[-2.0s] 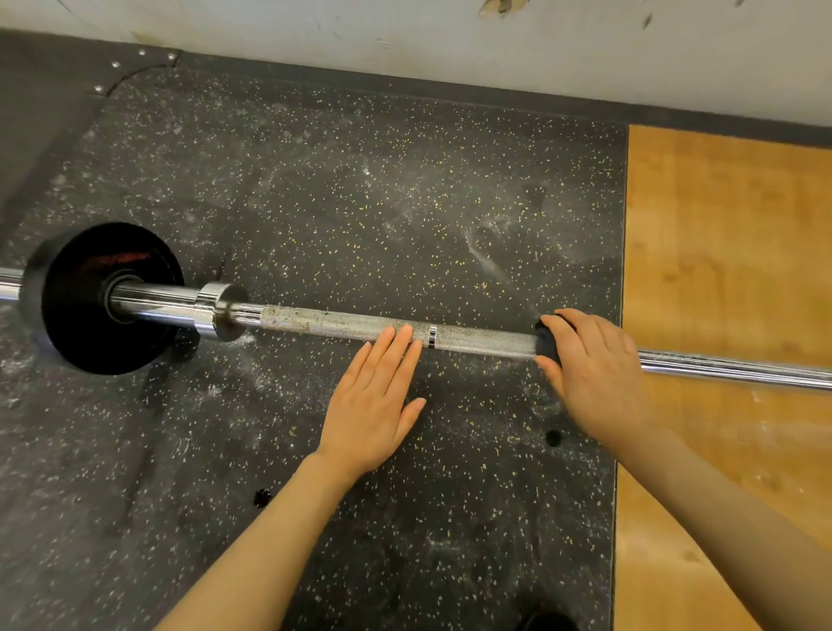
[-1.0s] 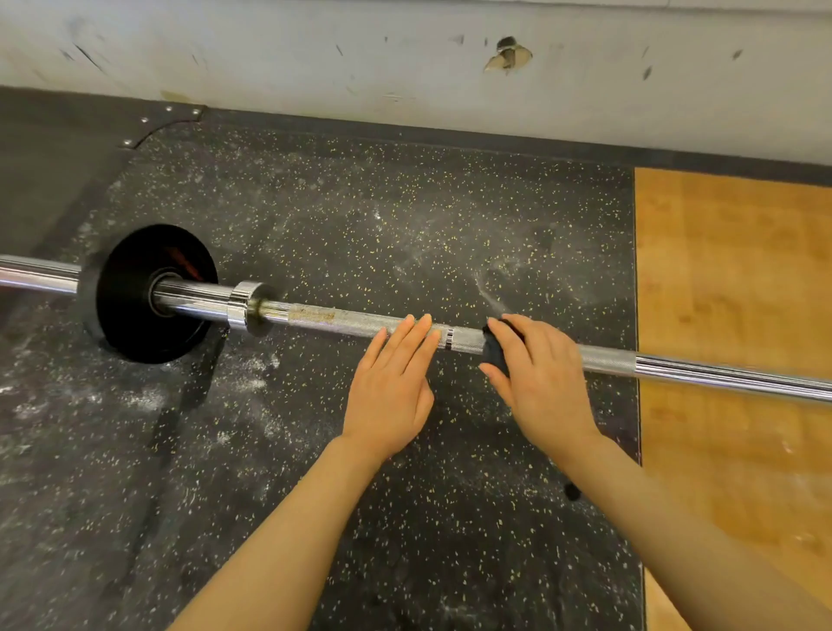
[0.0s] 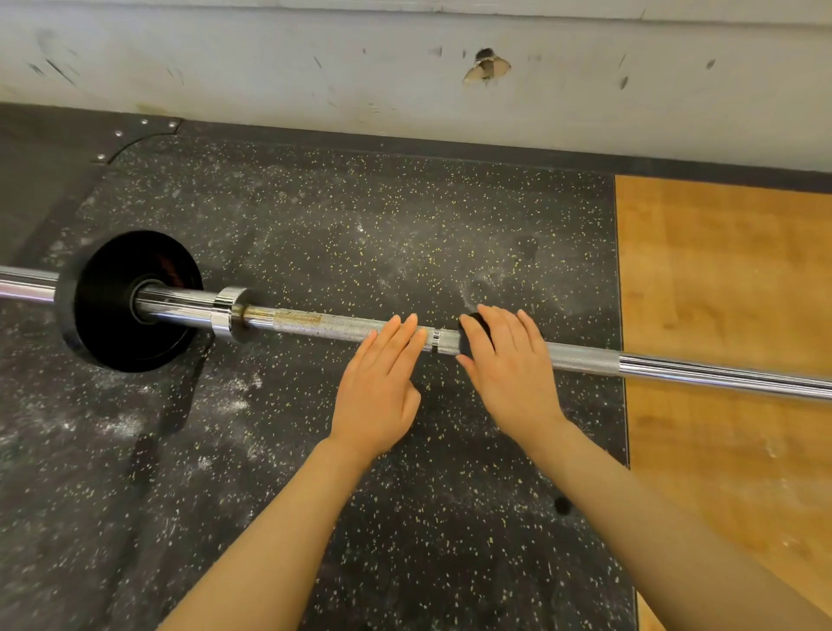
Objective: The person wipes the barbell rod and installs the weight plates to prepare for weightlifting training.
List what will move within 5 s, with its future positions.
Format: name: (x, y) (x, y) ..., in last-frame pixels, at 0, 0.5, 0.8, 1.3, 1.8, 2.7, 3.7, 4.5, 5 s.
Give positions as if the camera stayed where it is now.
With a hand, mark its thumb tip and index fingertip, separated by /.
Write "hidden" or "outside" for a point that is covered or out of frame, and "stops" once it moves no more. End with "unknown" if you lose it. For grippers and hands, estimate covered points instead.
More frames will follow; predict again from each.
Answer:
steel barbell with black plates: (446, 341) (461, 344) (459, 336) (455, 326) (461, 314) (468, 273) (452, 271) (470, 266) (468, 248)
black wiping cloth: (471, 334) (564, 351) (522, 336) (532, 327) (542, 317) (519, 272) (472, 266) (509, 262) (500, 246)
left hand: (404, 377)/(418, 332) (408, 375)/(418, 334) (408, 369)/(420, 324) (406, 358)/(420, 312) (423, 367)/(423, 308) (437, 297)/(437, 258) (428, 292)/(434, 265) (425, 287)/(437, 254) (433, 260)/(445, 228)
right hand: (466, 351)/(472, 318) (559, 358)/(573, 331) (518, 348)/(531, 315) (525, 337)/(539, 311) (541, 330)/(549, 303) (517, 284)/(528, 258) (469, 282)/(475, 255) (502, 278)/(512, 245) (494, 267)/(498, 236)

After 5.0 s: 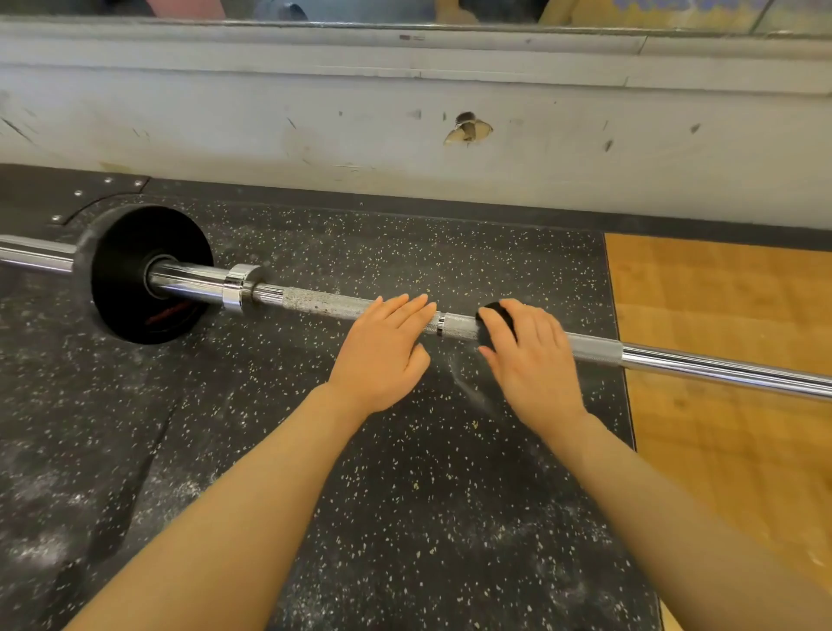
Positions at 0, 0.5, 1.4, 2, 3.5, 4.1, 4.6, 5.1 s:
steel barbell with black plates: (456, 325) (510, 338) (582, 353) (575, 369) (606, 507) (607, 514) (632, 581) (615, 622)
black wiping cloth: (491, 323) (586, 342) (690, 361) (717, 382) (745, 509) (685, 509) (810, 612) (668, 620)
left hand: (418, 343)/(430, 303) (466, 356)/(464, 304) (533, 374)/(532, 330) (528, 401)/(532, 353) (560, 525)/(543, 462) (563, 534)/(543, 471) (570, 605)/(550, 528) outside/(558, 583)
right hand: (486, 345)/(490, 312) (581, 360)/(591, 326) (685, 374)/(693, 349) (710, 385)/(718, 368) (745, 532)/(749, 488) (687, 528)/(683, 487) (810, 623)/(809, 561) outside/(670, 588)

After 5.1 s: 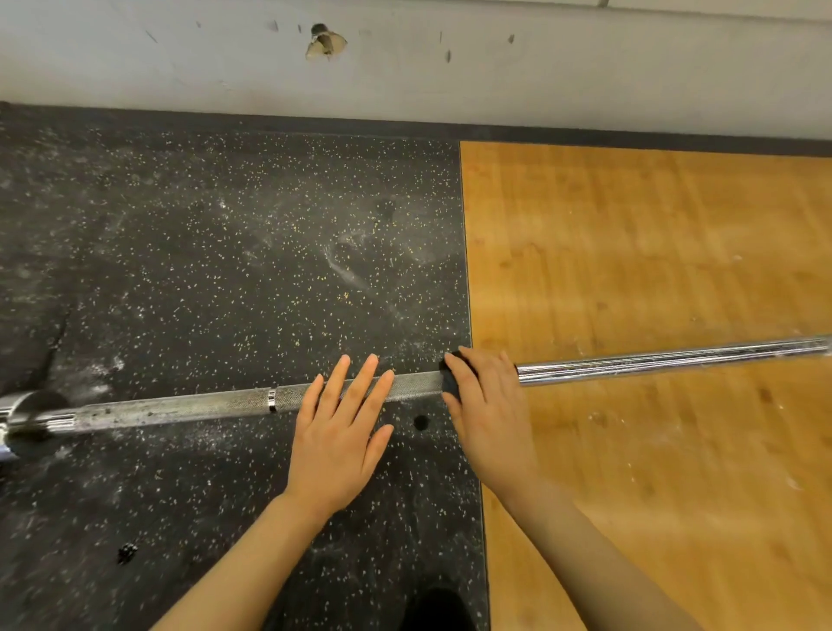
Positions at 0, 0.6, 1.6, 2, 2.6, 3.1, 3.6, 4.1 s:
steel barbell with black plates: (419, 384) (429, 380) (431, 390) (435, 418) (431, 471) (447, 491) (449, 533) (451, 548)
black wiping cloth: (451, 375) (491, 360) (504, 372) (512, 402) (463, 428) (538, 460) (552, 468) (529, 521)
left hand: (386, 419)/(384, 370) (388, 412)/(384, 368) (399, 341)/(389, 310) (398, 370)/(384, 336) (400, 424)/(371, 385) (400, 447)/(373, 412) (403, 489)/(380, 445) (396, 488)/(380, 463)
right hand: (449, 390)/(453, 356) (492, 368)/(492, 348) (507, 381)/(503, 364) (512, 415)/(510, 392) (459, 446)/(458, 412) (538, 463)/(534, 442) (553, 470)/(545, 433) (528, 530)/(528, 501)

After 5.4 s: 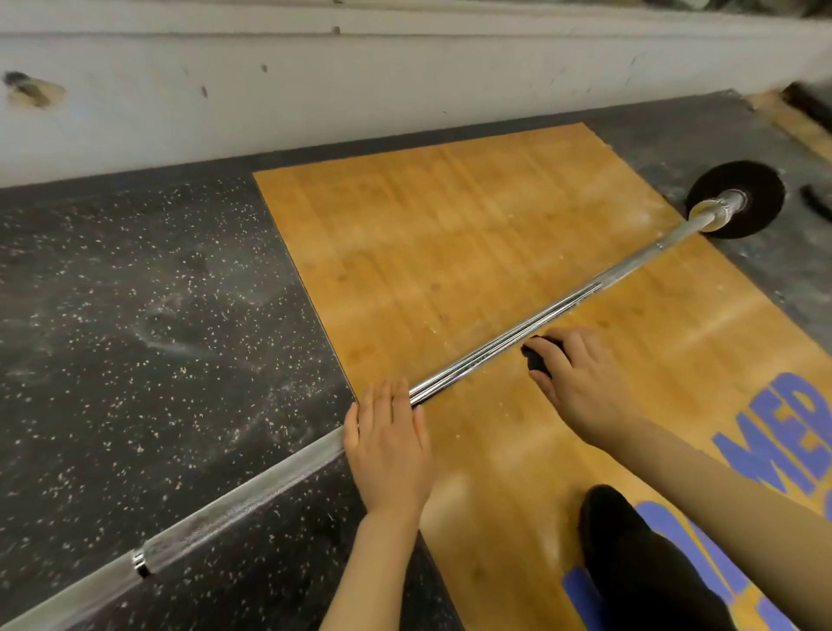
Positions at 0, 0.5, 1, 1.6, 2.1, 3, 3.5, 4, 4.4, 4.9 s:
steel barbell with black plates: (474, 359) (508, 325) (452, 338) (438, 334) (450, 358) (450, 452) (481, 411) (466, 380) (460, 351) (432, 319)
black wiping cloth: (538, 356) (434, 353) (468, 320) (455, 314) (485, 321) (465, 422) (509, 377) (490, 341) (506, 310) (481, 294)
left hand: (416, 404)/(400, 383) (412, 382)/(390, 368) (394, 361)/(372, 350) (388, 347)/(366, 345) (409, 379)/(384, 367) (393, 434)/(364, 432) (386, 417)/(358, 412) (470, 419)/(436, 388) (443, 398)/(415, 366) (417, 350)/(389, 327)
right hand: (532, 367)/(534, 341) (431, 366)/(427, 343) (467, 329)/(463, 309) (456, 321)/(451, 305) (487, 326)/(475, 311) (467, 433)/(457, 417) (510, 385)/(500, 368) (493, 345)/(481, 329) (507, 313)/(495, 295) (482, 296)/(470, 282)

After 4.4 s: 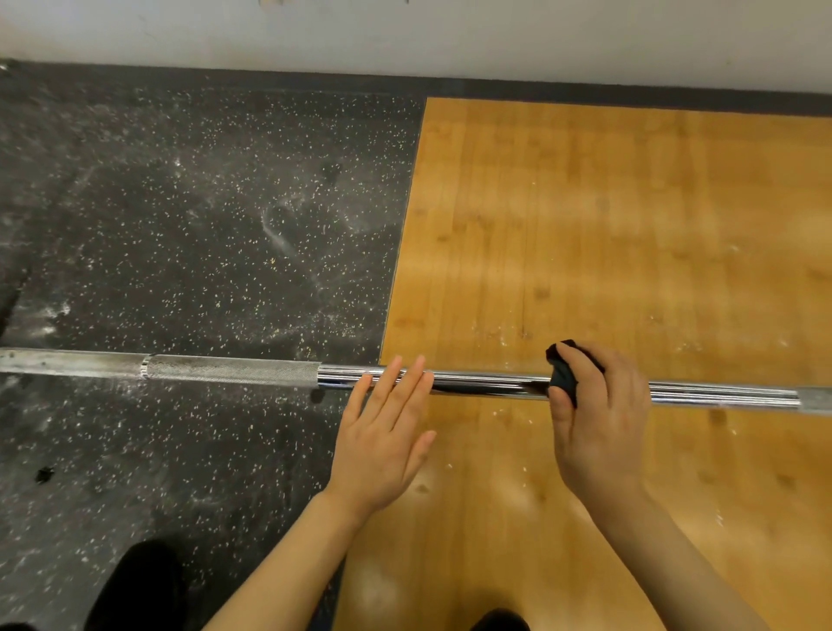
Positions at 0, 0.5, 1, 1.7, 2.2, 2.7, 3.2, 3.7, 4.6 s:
steel barbell with black plates: (474, 383) (474, 328) (428, 303) (457, 306) (457, 282) (449, 237) (448, 205) (434, 198) (477, 180)
black wiping cloth: (563, 371) (554, 332) (461, 290) (514, 298) (513, 272) (487, 239) (481, 197) (452, 191) (540, 174)
left hand: (430, 418)/(425, 367) (435, 352)/(430, 312) (417, 311)/(406, 267) (413, 314)/(398, 272) (426, 330)/(409, 283) (410, 291)/(414, 234) (412, 252)/(418, 198) (411, 247)/(420, 189) (432, 187)/(421, 160)
right hand: (558, 376)/(564, 343) (549, 336)/(554, 310) (455, 299)/(460, 277) (509, 305)/(517, 284) (509, 278)/(516, 260) (480, 246)/(488, 220) (478, 211)/(485, 190) (452, 204)/(456, 181) (537, 181)/(547, 162)

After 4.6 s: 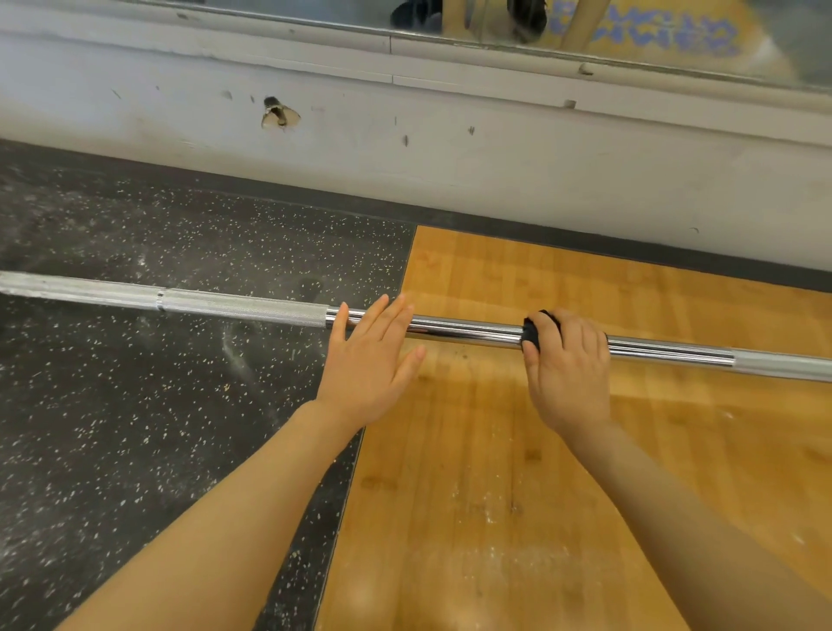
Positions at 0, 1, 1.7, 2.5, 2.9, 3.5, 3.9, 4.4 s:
steel barbell with black plates: (468, 332) (530, 393) (530, 392) (529, 450) (507, 492) (526, 492) (533, 495) (535, 532)
black wiping cloth: (534, 330) (612, 394) (644, 396) (643, 453) (544, 482) (572, 480) (652, 496) (661, 540)
left hand: (420, 342)/(409, 303) (484, 386)/(472, 345) (485, 387)/(470, 345) (483, 462)/(464, 406) (479, 517)/(466, 446) (482, 514)/(466, 442) (480, 519)/(464, 446) (473, 566)/(458, 487)
right hand: (532, 340)/(541, 317) (609, 408)/(621, 382) (643, 411)/(646, 383) (646, 471)/(642, 435) (542, 503)/(542, 465) (571, 501)/(571, 470) (659, 512)/(653, 479) (665, 556)/(661, 518)

